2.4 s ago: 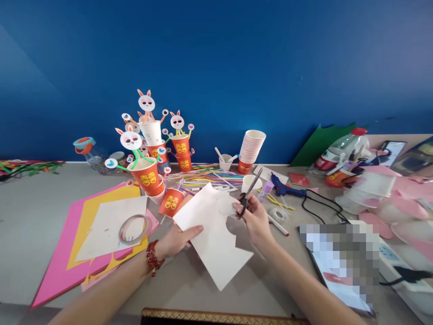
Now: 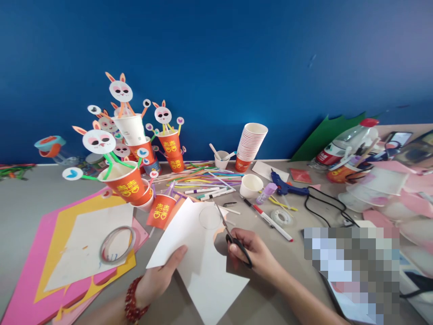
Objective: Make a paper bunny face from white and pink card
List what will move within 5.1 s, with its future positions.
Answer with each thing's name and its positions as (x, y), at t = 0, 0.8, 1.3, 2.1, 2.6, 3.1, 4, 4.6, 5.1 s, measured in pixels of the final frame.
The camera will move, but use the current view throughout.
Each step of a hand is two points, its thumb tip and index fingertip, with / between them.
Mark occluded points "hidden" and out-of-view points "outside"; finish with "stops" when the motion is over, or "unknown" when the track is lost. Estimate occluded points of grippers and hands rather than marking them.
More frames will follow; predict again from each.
black-handled scissors: (231, 237) (231, 237) (231, 236) (231, 237) (231, 237) (231, 238) (233, 243) (235, 245) (235, 246)
white card sheet with traced circle: (198, 255) (197, 256) (196, 255) (194, 253) (193, 253) (190, 252) (185, 254) (184, 255) (181, 256)
right hand: (228, 244)/(235, 251) (229, 244)/(235, 254) (229, 243)/(236, 253) (229, 244)/(237, 252) (230, 245)/(238, 253) (230, 246)/(239, 254) (232, 252)/(242, 259) (234, 253)/(243, 260) (236, 255)/(244, 263)

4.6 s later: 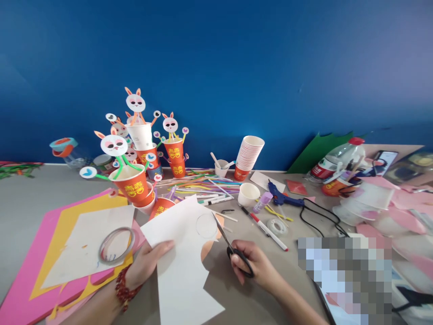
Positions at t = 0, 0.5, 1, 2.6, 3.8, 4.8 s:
white card sheet with traced circle: (182, 256) (179, 258) (177, 258) hidden (188, 222) (187, 220)
left hand: (175, 240)/(177, 243) (173, 242)/(174, 239) (171, 239)/(175, 232) unknown
right hand: (230, 255)/(238, 265) (231, 258)/(240, 267) (232, 259)/(240, 267) (228, 252)/(238, 261) (241, 251)/(234, 260) (238, 254)/(238, 261)

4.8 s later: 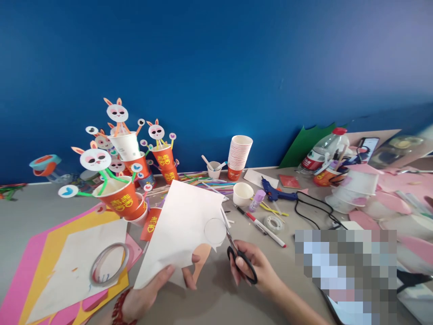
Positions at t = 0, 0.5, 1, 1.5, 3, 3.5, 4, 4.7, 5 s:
black-handled scissors: (234, 247) (233, 247) (233, 249) (233, 248) (232, 251) (231, 251) (231, 252) (234, 248) (230, 256)
white card sheet with traced circle: (181, 228) (181, 227) (180, 226) (181, 224) (179, 220) (179, 220) (179, 220) (180, 217) (189, 215)
right hand: (234, 258)/(236, 265) (234, 260)/(237, 265) (234, 260)/(237, 264) (232, 260)/(237, 265) (232, 262)/(238, 266) (232, 263)/(240, 265) (230, 263)/(240, 267) (232, 261)/(239, 267) (228, 268)/(237, 270)

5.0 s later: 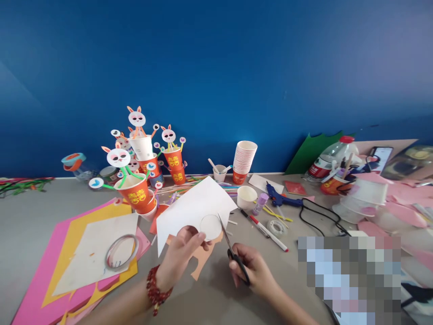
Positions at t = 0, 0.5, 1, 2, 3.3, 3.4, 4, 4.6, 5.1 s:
white card sheet with traced circle: (195, 211) (199, 209) (201, 208) (200, 205) (201, 203) (201, 203) (204, 204) (210, 205) (210, 208)
left hand: (205, 233)/(207, 234) (217, 227)/(219, 251) (219, 227)/(222, 249) (216, 226)/(217, 248) (212, 227)/(211, 246) (212, 226)/(211, 245) (210, 221)/(210, 238) (212, 226)/(209, 243) (213, 227)/(210, 243)

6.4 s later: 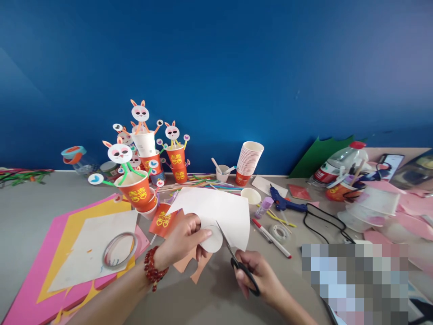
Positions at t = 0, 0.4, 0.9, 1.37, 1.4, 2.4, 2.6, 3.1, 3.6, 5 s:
white card sheet with traced circle: (213, 209) (214, 209) (216, 213) (218, 211) (219, 212) (219, 215) (219, 217) (224, 218) (217, 215) (215, 216)
left hand: (215, 232)/(209, 240) (215, 230)/(208, 237) (213, 229)/(204, 235) (212, 229)/(204, 235) (212, 228)/(204, 236) (210, 233)/(200, 238) (210, 232)/(199, 238) (210, 225)/(199, 230) (209, 223)/(201, 229) (210, 232)/(192, 234)
right hand: (235, 271)/(242, 278) (234, 271)/(242, 279) (233, 271)/(241, 279) (231, 273)/(242, 279) (231, 273)/(242, 279) (231, 278)/(243, 283) (229, 280)/(244, 284) (230, 272)/(241, 284) (236, 268)/(235, 281) (240, 281)/(228, 284)

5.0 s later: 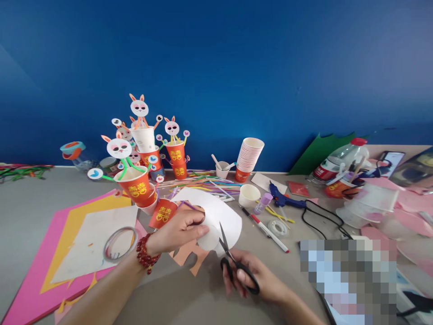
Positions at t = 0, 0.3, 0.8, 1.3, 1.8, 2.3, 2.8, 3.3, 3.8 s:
black-handled scissors: (229, 255) (228, 256) (229, 256) (229, 254) (231, 254) (231, 253) (235, 251) (233, 250) (234, 248)
white card sheet with traced circle: (214, 211) (217, 208) (218, 207) (221, 206) (223, 204) (221, 204) (243, 210) (240, 207) (239, 206)
left hand: (209, 226)/(191, 229) (210, 230)/(192, 233) (212, 228)/(205, 229) (209, 221)/(204, 231) (212, 224)/(207, 233) (214, 223)/(218, 227) (217, 232)/(219, 238) (213, 234)/(214, 241) (214, 235)/(215, 241)
right hand: (238, 273)/(227, 276) (238, 274)/(224, 277) (233, 271)/(223, 268) (237, 277)/(219, 270) (226, 269)/(220, 258) (236, 271)/(222, 263) (244, 271)/(226, 266) (242, 268)/(228, 267) (239, 265)/(230, 266)

